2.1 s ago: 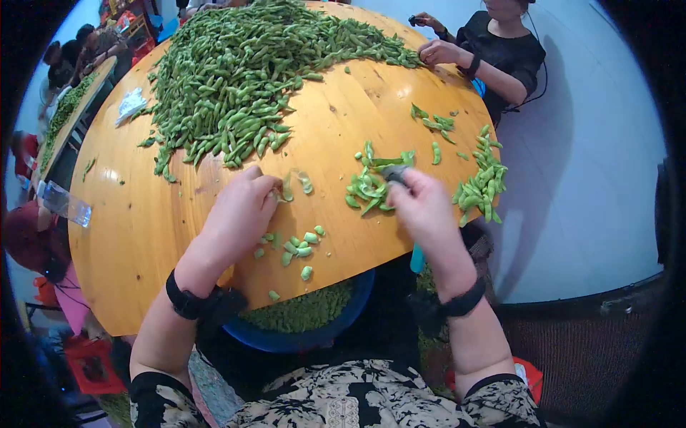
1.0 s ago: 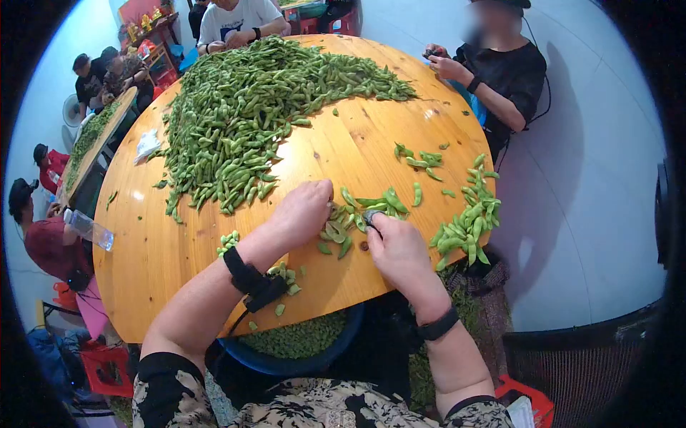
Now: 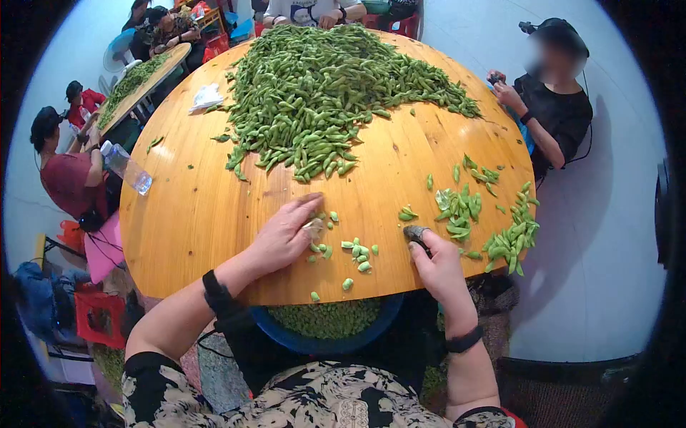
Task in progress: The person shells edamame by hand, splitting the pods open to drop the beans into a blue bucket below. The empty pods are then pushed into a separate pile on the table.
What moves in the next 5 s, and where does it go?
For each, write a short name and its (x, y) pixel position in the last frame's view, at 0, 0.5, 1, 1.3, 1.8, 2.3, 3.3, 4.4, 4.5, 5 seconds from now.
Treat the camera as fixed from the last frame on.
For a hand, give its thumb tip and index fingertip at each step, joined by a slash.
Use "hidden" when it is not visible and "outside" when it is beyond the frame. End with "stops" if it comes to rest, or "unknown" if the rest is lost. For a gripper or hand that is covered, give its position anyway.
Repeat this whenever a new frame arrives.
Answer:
shelling tool with teal handle: (421, 251) (432, 272) (432, 270) (431, 270) (426, 274) (428, 274) (427, 276) (427, 276) (427, 275) (421, 261)
handful of shelled beans: (338, 249) (338, 268) (338, 290) (338, 290) (338, 290) (338, 290) (338, 290) (350, 305) hidden hidden
left hand: (314, 225)/(320, 200) (357, 310)/(383, 297) (318, 325)/(342, 313) (304, 340)/(309, 335) (302, 356)/(304, 351) (339, 339)/(347, 331) (304, 320)/(309, 311) (340, 305)/(355, 287) (346, 327)/(363, 314) (319, 174)/(320, 162)
right hand: (414, 243)/(410, 236) (421, 244)/(415, 236) (422, 244)/(416, 237) (420, 245)/(416, 238) (409, 254)/(409, 251) (412, 254)/(410, 252) (412, 253)/(411, 253) (412, 254)/(409, 254) (413, 254)/(410, 253) (411, 229)/(407, 229)

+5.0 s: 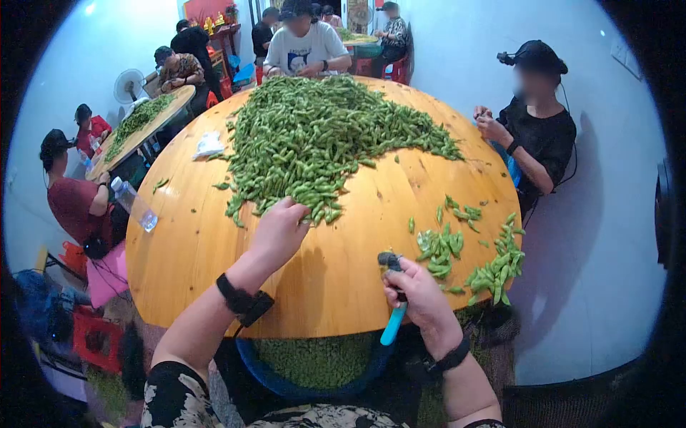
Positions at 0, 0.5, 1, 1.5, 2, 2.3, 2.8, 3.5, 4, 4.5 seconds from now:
shelling tool with teal handle: (399, 297) (385, 288) (366, 288) (362, 290) (363, 287) (359, 285) (358, 290) (359, 290) (360, 292) (362, 298)
green edamame pod: hidden (331, 223) (340, 253) (338, 258) (337, 252) (335, 248) (344, 246) (341, 244) (338, 251) (337, 254)
left hand: (306, 222)/(307, 212) (328, 229)/(328, 220) (335, 258)/(346, 242) (332, 265)/(342, 242) (331, 258)/(343, 249) (332, 255)/(338, 241) (332, 255)/(339, 243) (331, 248)/(338, 246) (332, 260)/(335, 251) (323, 251)/(336, 257)
right hand: (388, 269)/(385, 269) (371, 265)/(364, 259) (350, 268)/(345, 272) (344, 268)/(338, 261) (348, 262)/(343, 259) (344, 262)/(339, 255) (349, 261)/(342, 259) (348, 261)/(343, 253) (346, 270)/(339, 262) (349, 271)/(343, 268)

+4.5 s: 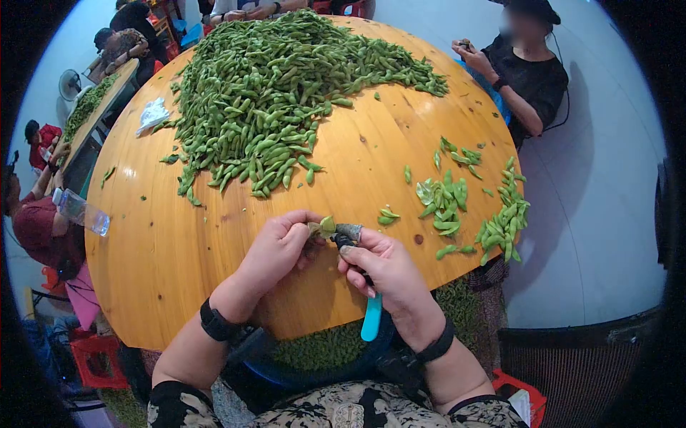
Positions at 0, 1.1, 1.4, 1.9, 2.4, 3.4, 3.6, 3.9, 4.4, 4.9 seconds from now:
shelling tool with teal handle: (368, 281) (438, 264) (395, 269) (368, 277) (368, 275) (371, 278) (374, 279) (373, 276) (356, 282) (357, 283)
green edamame pod: hidden (315, 180) (325, 204) (330, 226) (337, 242) (331, 227) (331, 229) (334, 228) (315, 233) (319, 236)
left hand: (307, 226)/(324, 230) (313, 181)/(301, 175) (327, 208)/(325, 206) (323, 225)/(332, 216) (326, 251)/(340, 216) (320, 233)/(340, 216) (319, 232)/(343, 218) (326, 246)/(333, 214) (311, 235)/(316, 224) (310, 240)/(317, 224)
right hand: (345, 248)/(336, 245) (427, 233)/(418, 226) (378, 242)/(366, 237) (344, 245)/(340, 253) (343, 245)/(336, 242) (350, 247)/(337, 245) (353, 242)/(341, 242) (349, 244)/(340, 239) (333, 250)/(323, 241) (334, 264)/(327, 246)

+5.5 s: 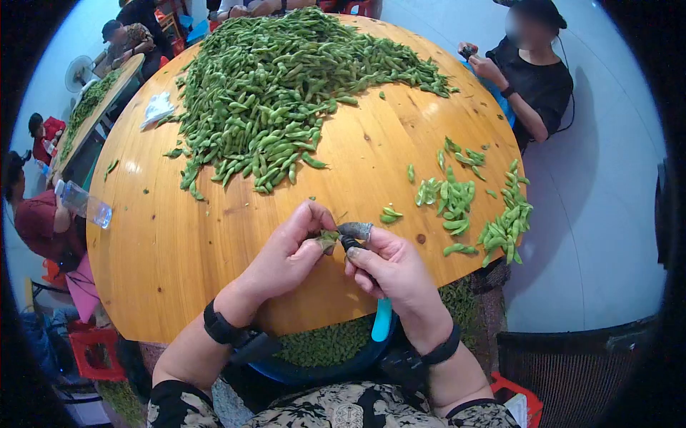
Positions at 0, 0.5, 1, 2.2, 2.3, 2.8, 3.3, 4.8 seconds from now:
shelling tool with teal handle: (374, 284) (369, 285) (409, 267) (403, 208) (420, 207) (391, 271) (380, 281) (374, 261)
green edamame pod: (330, 235) (326, 240) (375, 223) hidden hidden hidden hidden hidden
green edamame pod: (314, 162) (314, 162) (314, 162) (316, 164) (320, 172) (345, 219) (337, 230) (332, 218)
left hand: (319, 242)/(330, 227) (320, 244)/(331, 238) (316, 239)/(325, 230) (306, 185)/(315, 168) (311, 176)/(318, 164) (343, 227)/(348, 212) (329, 232)/(339, 221) (321, 225)/(340, 198)
right hand: (353, 254)/(341, 239) (347, 258)/(337, 240) (391, 242)/(384, 224) (407, 223)/(403, 210) (424, 218)/(424, 212) (365, 239)/(356, 248) (358, 245)/(348, 244) (348, 236)/(341, 240)

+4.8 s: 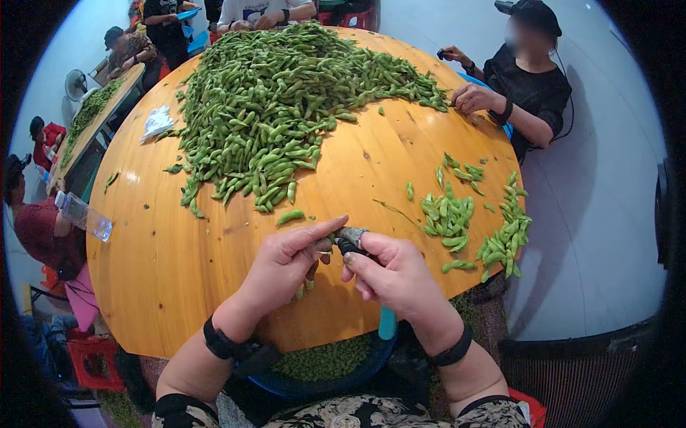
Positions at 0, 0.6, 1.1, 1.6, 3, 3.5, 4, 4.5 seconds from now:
shelling tool with teal handle: (374, 281) (380, 292) (364, 295) (371, 289) (389, 303) (373, 291) (432, 280) (379, 291)
green edamame pod: (332, 238) (334, 246) (331, 247) (336, 247) (353, 279) (350, 285) hidden hidden
plump green edamame pod: (290, 217) (290, 217) (290, 217) (290, 217) (290, 217) (290, 217) (292, 220) (334, 239)
left hand: (322, 246)/(340, 220) (324, 247)/(341, 237) (318, 246)/(320, 237) (327, 238)/(336, 229) (342, 258)/(352, 242) (329, 270)/(335, 269) (286, 224)/(288, 211) (328, 249)/(338, 224)
right hand: (348, 257)/(341, 261) (355, 256)/(341, 248) (340, 263)/(328, 257) (348, 260)/(337, 248) (361, 284)/(353, 274) (367, 296)/(363, 287) (418, 258)/(412, 241) (355, 260)/(348, 265)

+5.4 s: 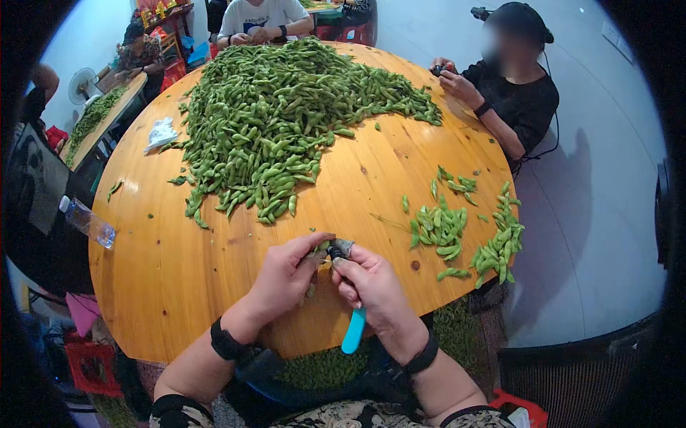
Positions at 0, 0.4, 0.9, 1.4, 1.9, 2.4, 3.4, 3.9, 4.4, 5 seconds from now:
shelling tool with teal handle: (354, 297) (358, 295) (347, 292) (348, 290) (418, 282) (435, 286) (359, 291) (358, 295) (359, 302) (365, 296)
plump green edamame pod: (324, 249) (320, 247) (308, 247) (310, 241) hidden hidden hidden hidden hidden hidden
small green edamame pod: hidden hidden hidden hidden hidden (301, 217) (319, 249) (328, 246) (327, 250) (332, 251)
left hand: (317, 256)/(327, 239) (310, 245)/(328, 238) (303, 245)/(310, 249) (310, 246)/(316, 243) (282, 270)/(291, 260) (297, 218)/(287, 213) (314, 253)/(319, 236) (322, 257)/(332, 223) (322, 260)/(332, 233) (328, 254)/(335, 244)
right hand: (339, 259)/(336, 264) (340, 257)/(332, 253) (325, 260)/(317, 257) (325, 257)/(315, 247) (406, 249)/(399, 237) (422, 256)/(412, 246) (335, 263)/(325, 257) (338, 264)/(327, 256) (340, 270)/(329, 266) (349, 259)/(338, 256)

